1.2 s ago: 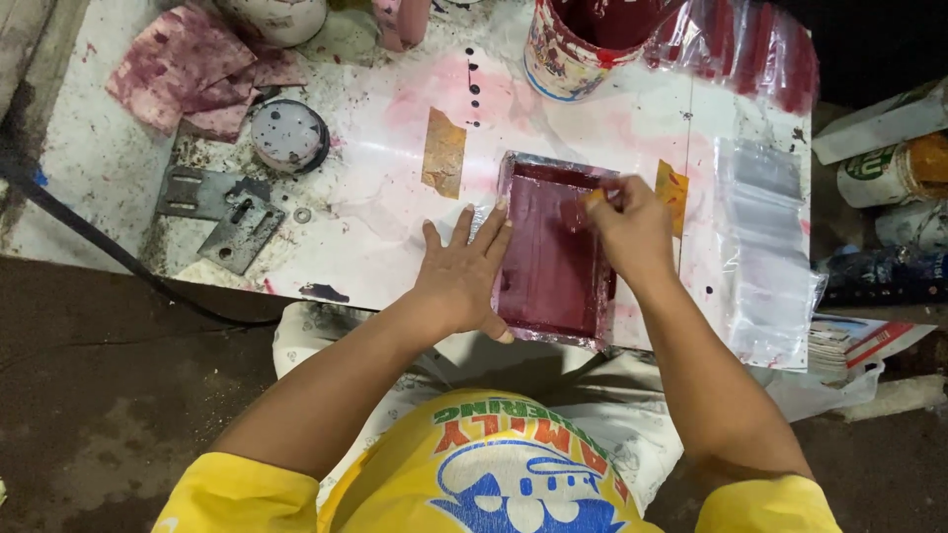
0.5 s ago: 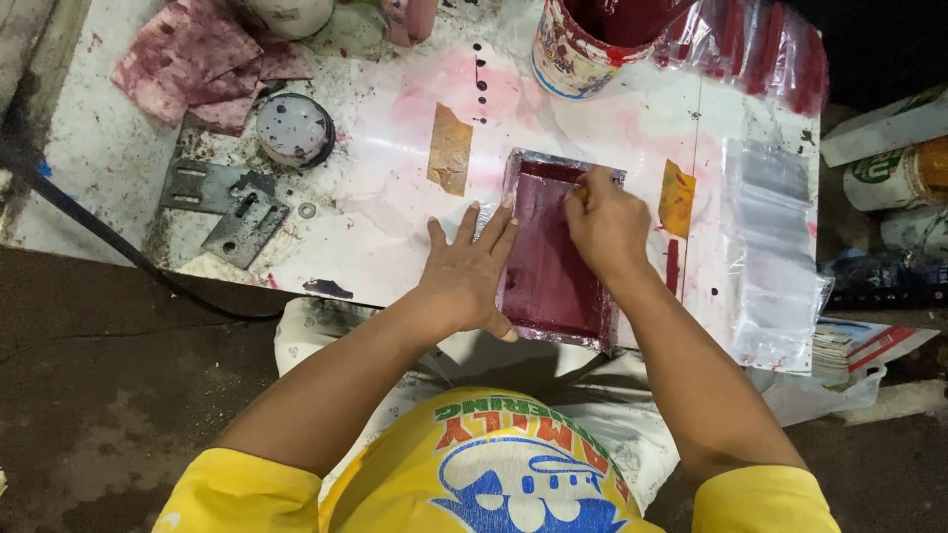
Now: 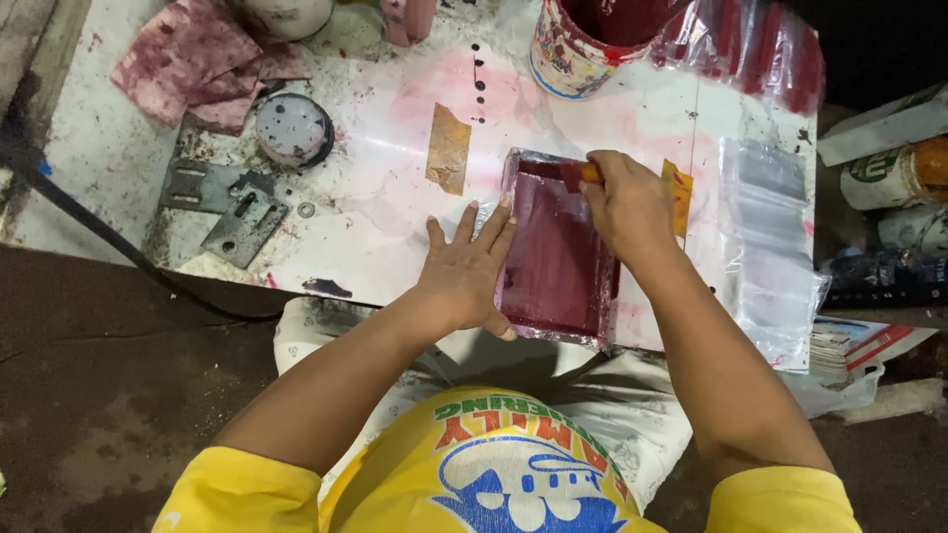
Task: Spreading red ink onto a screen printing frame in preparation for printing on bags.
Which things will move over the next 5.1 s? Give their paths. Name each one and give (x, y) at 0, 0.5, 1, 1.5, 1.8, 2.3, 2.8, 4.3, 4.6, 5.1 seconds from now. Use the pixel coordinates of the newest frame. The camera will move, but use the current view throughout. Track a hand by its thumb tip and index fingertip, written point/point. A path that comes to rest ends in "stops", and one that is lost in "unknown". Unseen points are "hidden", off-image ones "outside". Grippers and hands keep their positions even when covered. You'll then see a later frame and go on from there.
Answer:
small orange ink-stained squeegee: (584, 175) (570, 184) (565, 313) (579, 196) (581, 192) (577, 176) (568, 181) (577, 187) (568, 178) (553, 173)
right hand: (591, 182)/(592, 159) (575, 185)/(578, 186) (558, 315)/(564, 316) (568, 199)/(578, 186) (575, 194)/(584, 185) (588, 176)/(585, 169) (574, 183)/(573, 182) (572, 189)/(583, 179) (572, 191)/(575, 167) (554, 172)/(557, 166)

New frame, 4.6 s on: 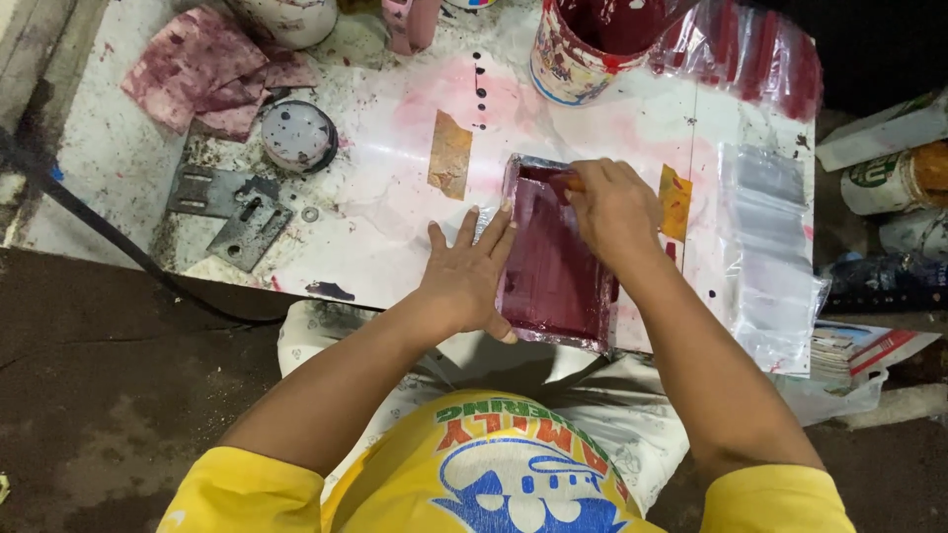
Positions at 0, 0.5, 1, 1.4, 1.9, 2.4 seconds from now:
small orange ink-stained squeegee: (569, 182) (554, 177) (540, 274) (558, 300) (579, 192) (574, 197)
right hand: (572, 195)/(575, 171) (555, 177)/(558, 170) (546, 269)/(561, 279) (565, 294)/(565, 287) (575, 198)/(585, 183) (574, 203)/(577, 186)

